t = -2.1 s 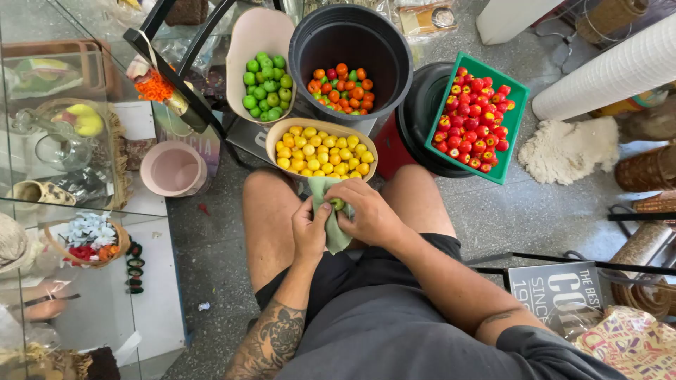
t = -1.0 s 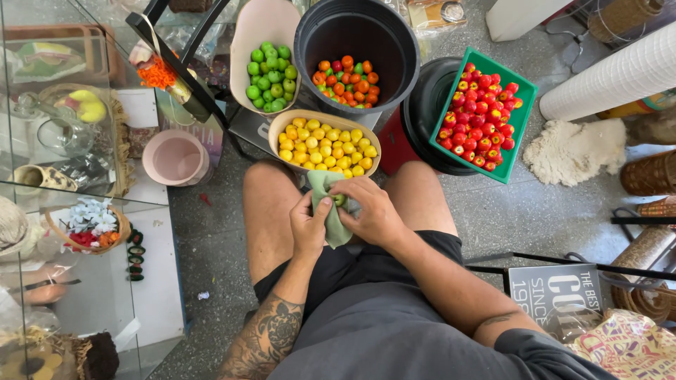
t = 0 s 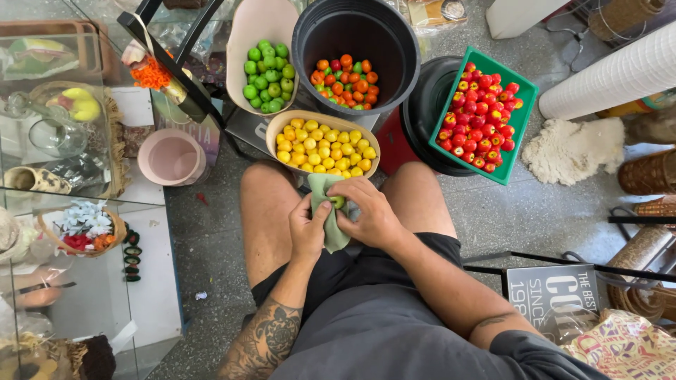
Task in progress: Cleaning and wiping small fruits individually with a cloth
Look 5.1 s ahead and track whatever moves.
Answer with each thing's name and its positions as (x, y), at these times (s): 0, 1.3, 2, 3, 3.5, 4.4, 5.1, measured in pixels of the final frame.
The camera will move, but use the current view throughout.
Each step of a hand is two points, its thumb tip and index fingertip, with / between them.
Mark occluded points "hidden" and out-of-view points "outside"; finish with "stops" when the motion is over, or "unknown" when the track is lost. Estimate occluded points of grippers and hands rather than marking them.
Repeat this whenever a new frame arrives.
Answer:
light green cloth: (328, 214) (332, 214) (328, 210) (331, 200) stops

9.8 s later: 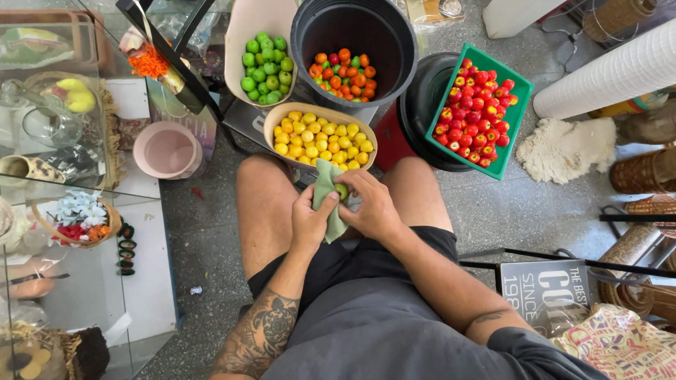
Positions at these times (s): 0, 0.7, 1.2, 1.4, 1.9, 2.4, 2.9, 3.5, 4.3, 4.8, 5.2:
light green cloth: (330, 198) (329, 199) (329, 200) (326, 199) (319, 187) (312, 192) (303, 194) (320, 200) stops
small yellowish-green apple: (341, 191) (340, 190) (341, 193) (337, 193) (331, 188) (329, 188) (319, 166) hidden hidden hidden hidden
left hand: (337, 192)/(333, 185) (331, 190)/(331, 186) (333, 191)/(329, 183) (330, 191)/(327, 181) (330, 190)/(319, 179) (320, 187)/(308, 184) (295, 180)/(292, 176) (314, 183)/(313, 180) (311, 184)/(315, 182) (307, 188)/(317, 184) (309, 194)/(318, 190)
right hand: (335, 197)/(335, 180) (338, 198)/(334, 181) (336, 198)/(332, 181) (334, 199)/(330, 183) (332, 195)/(330, 176) (327, 195)/(333, 176) (318, 173)/(317, 159) (347, 185)/(349, 170) (348, 184)/(346, 169) (349, 75)/(336, 67) (348, 79)/(337, 75)

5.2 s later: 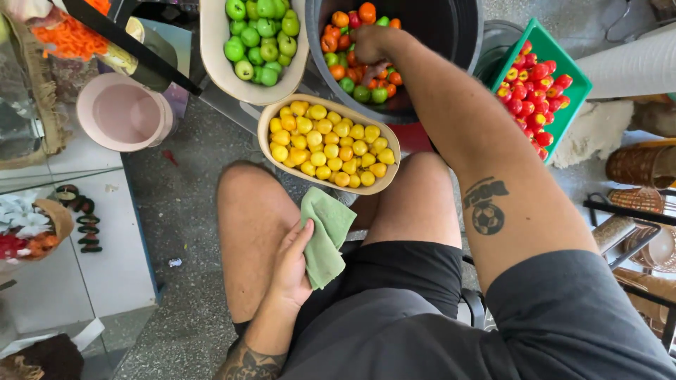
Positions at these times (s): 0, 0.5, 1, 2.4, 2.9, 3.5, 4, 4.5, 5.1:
light green cloth: (325, 233) (327, 233) (323, 234) (371, 329) (340, 263) (336, 236) stops
small bright green apple: hidden (357, 52) (415, 179) (418, 371) (372, 282) (359, 248) (369, 252) (370, 257) (369, 260)
left hand: (311, 223)/(321, 213) (313, 223)/(324, 213) (308, 223)/(318, 218) (386, 331)/(370, 316) (355, 270)/(336, 251) (351, 232)/(342, 222) stops
right hand: (368, 52)/(352, 38) (371, 63)/(356, 45) (419, 194)/(415, 169) (411, 377)/(419, 375) (372, 291)/(373, 293) (358, 256)/(359, 248) (362, 256)/(363, 245) (365, 260)/(368, 251) (365, 265)/(367, 253)

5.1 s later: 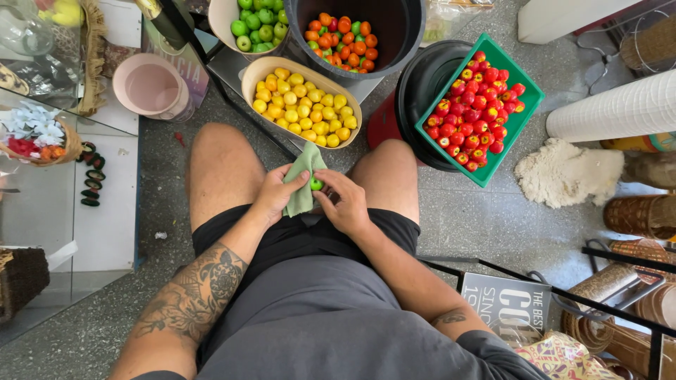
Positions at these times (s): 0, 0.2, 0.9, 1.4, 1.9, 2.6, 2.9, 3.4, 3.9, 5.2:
light green cloth: (303, 179) (304, 180) (305, 178) (306, 181) (304, 181) (308, 201) (309, 203) (310, 205) (307, 202) (315, 205)
small bright green apple: (316, 184) (317, 184) (317, 184) (321, 186) (319, 185) (328, 209) (330, 212) (333, 216) (328, 212) (337, 215)
left hand: (313, 172)/(310, 169) (315, 174)/(311, 170) (314, 175)/(310, 170) (319, 183)/(314, 174) (318, 183)/(313, 173) (325, 210)/(318, 191) (327, 218)/(318, 194) (327, 219)/(319, 193) (324, 214)/(316, 193) (334, 218)/(325, 196)
right hand: (312, 190)/(313, 174) (314, 188)/(318, 172) (312, 191)/(316, 174) (314, 192)/(320, 177) (314, 195)/(314, 177) (316, 218)/(322, 199) (320, 218)/(327, 204) (320, 221)/(326, 209) (322, 219)/(320, 202) (322, 222)/(332, 208)

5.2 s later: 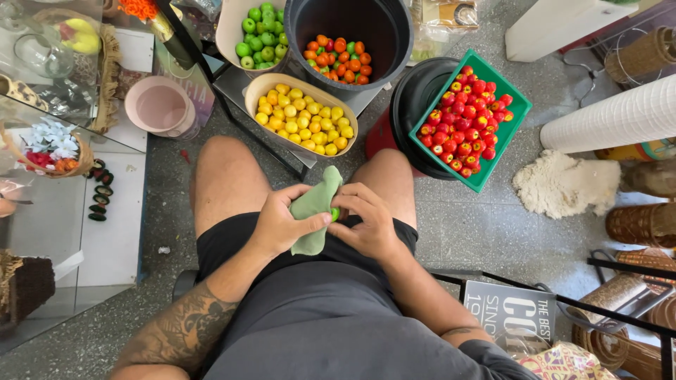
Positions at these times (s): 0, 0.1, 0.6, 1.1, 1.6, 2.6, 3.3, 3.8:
light green cloth: (315, 206) (313, 204) (315, 206) (325, 211) (327, 208) (348, 224) (344, 222) (328, 212)
small bright green apple: (335, 213) (333, 214) (337, 214) hidden hidden hidden (353, 224) (352, 207)
left hand: (332, 218)/(324, 197) (331, 215)/(322, 195) (331, 214)/(320, 198) (343, 232)/(329, 199) (346, 227)/(330, 193) (360, 229)/(353, 213) (357, 224)/(347, 210) (315, 204)/(326, 208)
right hand: (321, 220)/(330, 207) (322, 222)/(325, 205) (330, 225)/(335, 203) (338, 227)/(335, 213) (337, 223)/(340, 206) (352, 231)/(353, 213) (354, 238)/(357, 213) (345, 221)/(354, 198)

